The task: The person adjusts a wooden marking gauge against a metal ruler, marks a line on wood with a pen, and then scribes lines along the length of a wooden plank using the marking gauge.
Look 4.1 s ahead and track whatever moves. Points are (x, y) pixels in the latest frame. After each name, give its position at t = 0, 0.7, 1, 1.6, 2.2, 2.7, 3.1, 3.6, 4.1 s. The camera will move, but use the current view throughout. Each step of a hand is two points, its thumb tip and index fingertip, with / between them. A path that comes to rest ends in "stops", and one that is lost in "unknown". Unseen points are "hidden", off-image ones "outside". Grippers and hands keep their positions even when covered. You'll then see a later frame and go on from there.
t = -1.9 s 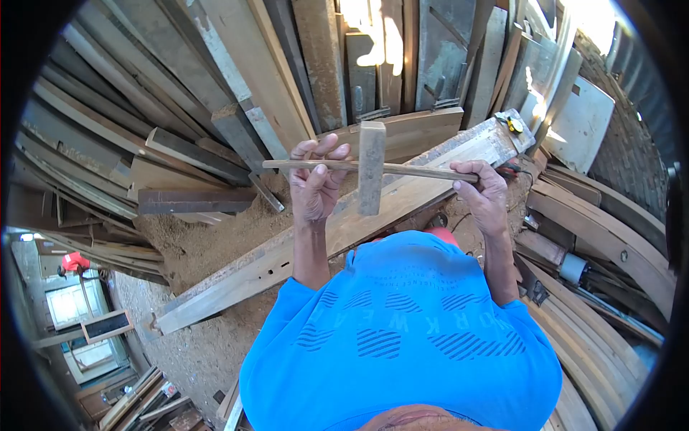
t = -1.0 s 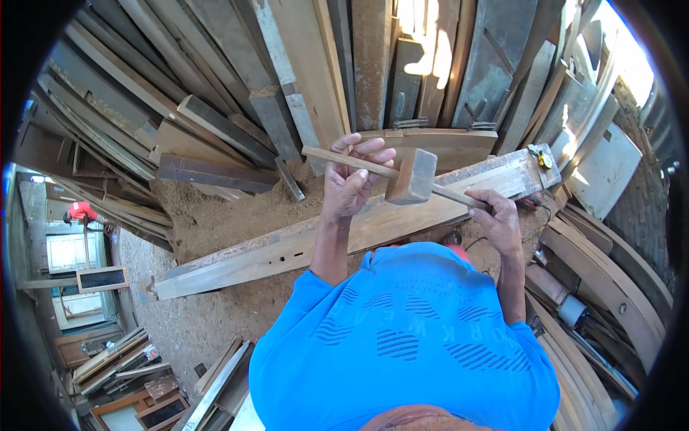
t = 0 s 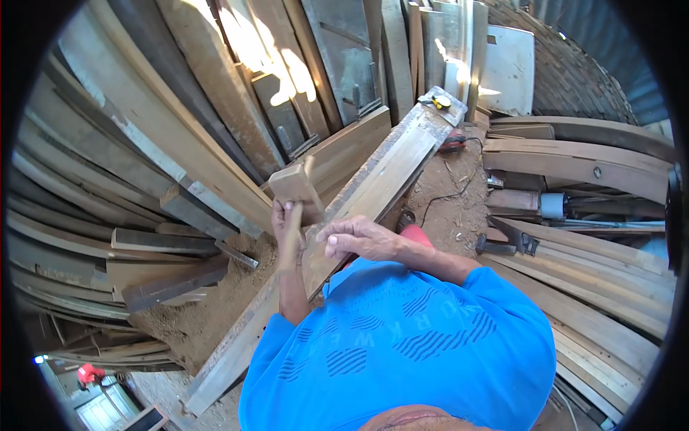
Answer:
wooden marking gauge: (297, 194) (355, 151) (376, 129) (379, 156) (388, 171) (356, 209) (359, 215) (357, 203) (358, 212)
left hand: (291, 201)/(288, 189) (341, 143)/(360, 130) (367, 140)/(365, 127) (361, 153)/(377, 155) (376, 166)/(388, 171) (344, 201)/(355, 203) (347, 213)/(354, 214) (346, 199)/(354, 201) (350, 208)/(356, 213)
right hand: (331, 240)/(322, 246) (414, 140)/(416, 156) (432, 125)/(436, 135) (426, 148)/(427, 157) (434, 175)/(432, 179) (416, 178)/(415, 172) (416, 147)/(426, 126) stops

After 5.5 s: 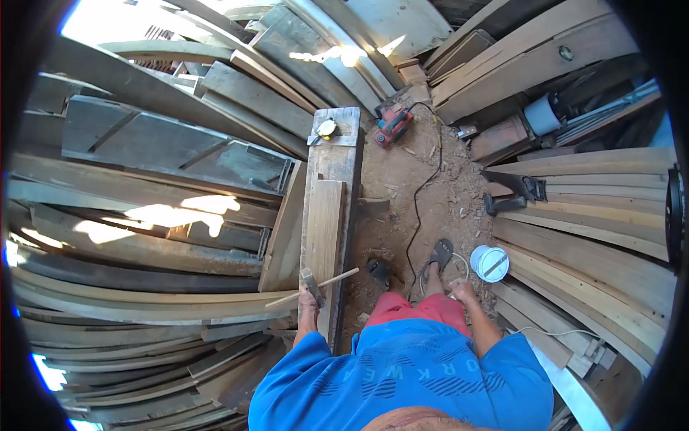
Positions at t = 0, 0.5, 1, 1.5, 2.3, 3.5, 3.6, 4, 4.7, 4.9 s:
wooden marking gauge: (312, 288) (311, 287) (317, 281) (317, 271) (313, 275) (310, 283) (308, 285) (304, 288) (296, 288) (294, 287)
left hand: (301, 282)/(313, 284) (301, 279)/(313, 281) (306, 275)/(317, 274) (306, 261)/(318, 259) (305, 268)/(314, 265) (301, 276)/(311, 276) (300, 278)/(309, 277) (301, 282)/(307, 278) (293, 283)/(300, 280) (291, 281)/(298, 277)
right hand: (449, 282)/(450, 285) (441, 290)/(440, 293) (428, 334)/(430, 334) (408, 351)/(410, 350) (412, 373)/(410, 373) (444, 364)/(445, 364) (450, 362)/(446, 362) (477, 329)/(483, 331) (489, 314)/(491, 315) (500, 303)/(499, 306)

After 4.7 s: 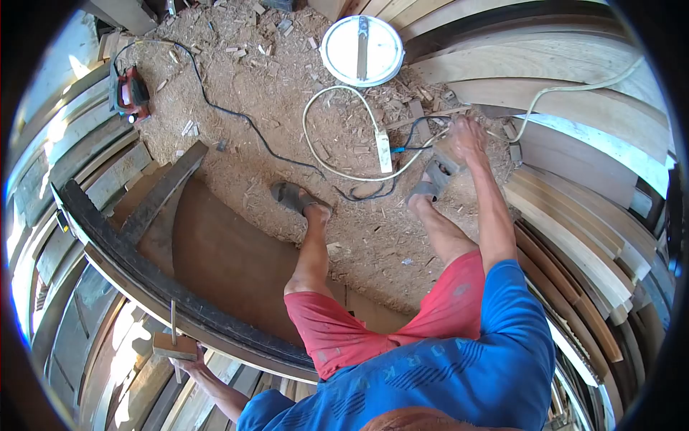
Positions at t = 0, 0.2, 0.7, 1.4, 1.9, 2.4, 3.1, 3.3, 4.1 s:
wooden marking gauge: (175, 347) (176, 346) (174, 344) (186, 343) (193, 357) (190, 364) (192, 360) (191, 359) (149, 317)
left hand: (166, 349)/(173, 336) (164, 347)/(171, 333) (163, 345)/(169, 334) (175, 349)/(178, 334) (192, 364)/(187, 345) (187, 363)/(185, 357) (189, 358)/(185, 354) (189, 357)/(185, 354) (148, 324)/(149, 307)
right hand: (452, 124)/(458, 123) (453, 91)/(459, 96) (422, 115)/(436, 117) (390, 178)/(389, 170) (108, 298)/(94, 287) (113, 282)/(99, 273) (113, 282)/(99, 272) (114, 281)/(100, 270) (47, 197)/(44, 181)

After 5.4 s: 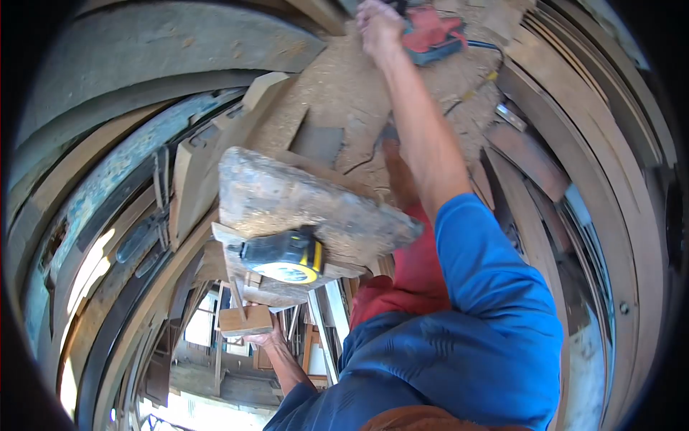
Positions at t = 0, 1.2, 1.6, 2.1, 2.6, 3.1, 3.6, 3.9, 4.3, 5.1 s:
wooden marking gauge: (244, 320) (246, 319) (246, 314) (246, 309) (233, 389) (233, 394) (233, 392) (234, 391) (236, 397) (247, 405)
metal try square with black handle: (394, 6) outside (459, 6) (552, 305) outside (266, 411) (264, 399) (265, 397) (254, 410) (257, 419)
left hand: (236, 325)/(244, 307) (235, 324)/(239, 307) (233, 321)/(237, 306) (231, 311)/(236, 302) (216, 390)/(233, 387) (219, 397)/(230, 390) (219, 395)/(229, 389) (220, 394)/(230, 388) (220, 390)/(232, 385) (234, 410)/(219, 394)
right hand: (364, 8)/(363, 3) outside outside (490, 340)/(478, 313) outside outside/(296, 430) (279, 418)/(291, 414) (281, 416)/(294, 411) (279, 423)/(288, 415) (284, 422)/(290, 416)

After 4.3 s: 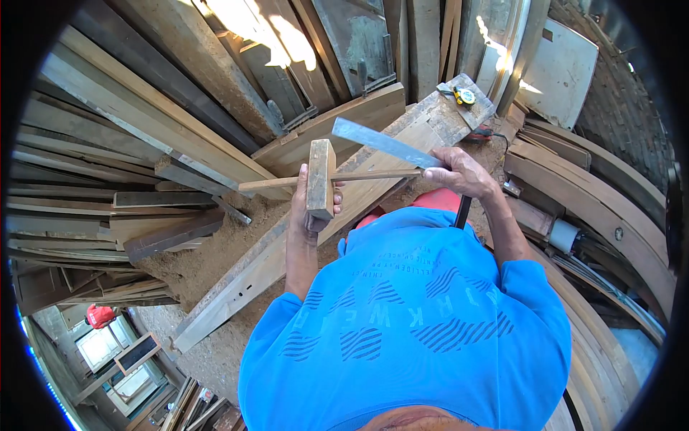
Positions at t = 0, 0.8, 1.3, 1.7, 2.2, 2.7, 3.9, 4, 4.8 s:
wooden marking gauge: (320, 181) (336, 188) (339, 191) (336, 177) (338, 179) (328, 178) (337, 172) (337, 174) (322, 170)
metal try square with black handle: (396, 149) (410, 139) (412, 140) (404, 138) (403, 138) (413, 151) (406, 133) (409, 129) (409, 168)
left hand: (297, 167)/(331, 167) (314, 174)/(317, 148) (319, 182)/(317, 142) (315, 167)/(333, 151) (313, 168)/(335, 158) (305, 170)/(327, 160) (319, 165)/(327, 144) (319, 165)/(323, 144) (301, 167)/(312, 156)
right hand: (425, 171)/(432, 175) (429, 177)/(432, 184) (433, 182)/(436, 185) (428, 173)/(431, 173) (426, 172)/(437, 179) (452, 162)/(462, 173) (428, 169)/(435, 176) (429, 169)/(435, 177) (445, 170)/(455, 181)

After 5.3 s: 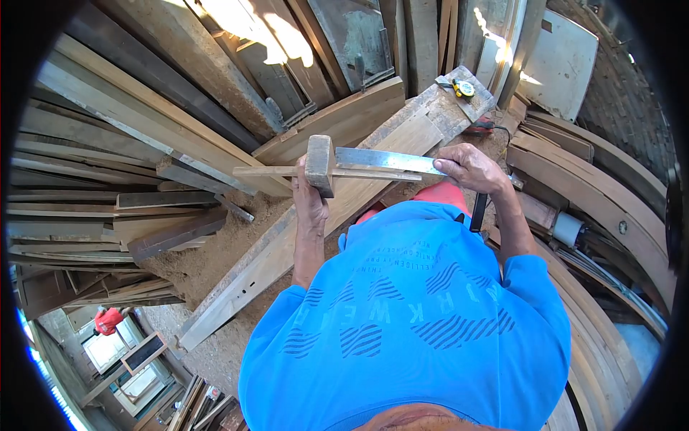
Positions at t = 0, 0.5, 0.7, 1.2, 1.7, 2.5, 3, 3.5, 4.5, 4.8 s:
wooden marking gauge: (320, 167) (320, 163) (320, 162) (320, 159) (324, 159) (353, 146) (402, 135) (392, 138) (408, 147) (410, 146)
metal try square with black handle: (398, 162) (393, 163) (391, 163) (391, 160) (395, 162) (496, 190) (498, 199) (498, 151) (485, 177) (485, 177)
left hand: (299, 164)/(310, 155) (300, 156)/(314, 148) (299, 155)/(315, 148) (297, 152)/(313, 145) (304, 151)/(319, 145) (337, 137)/(351, 137) (388, 124)/(401, 123) (380, 130)/(389, 126) (410, 143)/(395, 134) (413, 149)/(398, 138)
right hand: (436, 163)/(443, 172) (428, 163)/(433, 170) (423, 163)/(433, 174) (422, 159)/(436, 171) (427, 163)/(437, 174) (490, 206)/(489, 208) (496, 216)/(491, 219) (487, 169)/(487, 170) (484, 204)/(488, 201) (491, 194)/(492, 194)

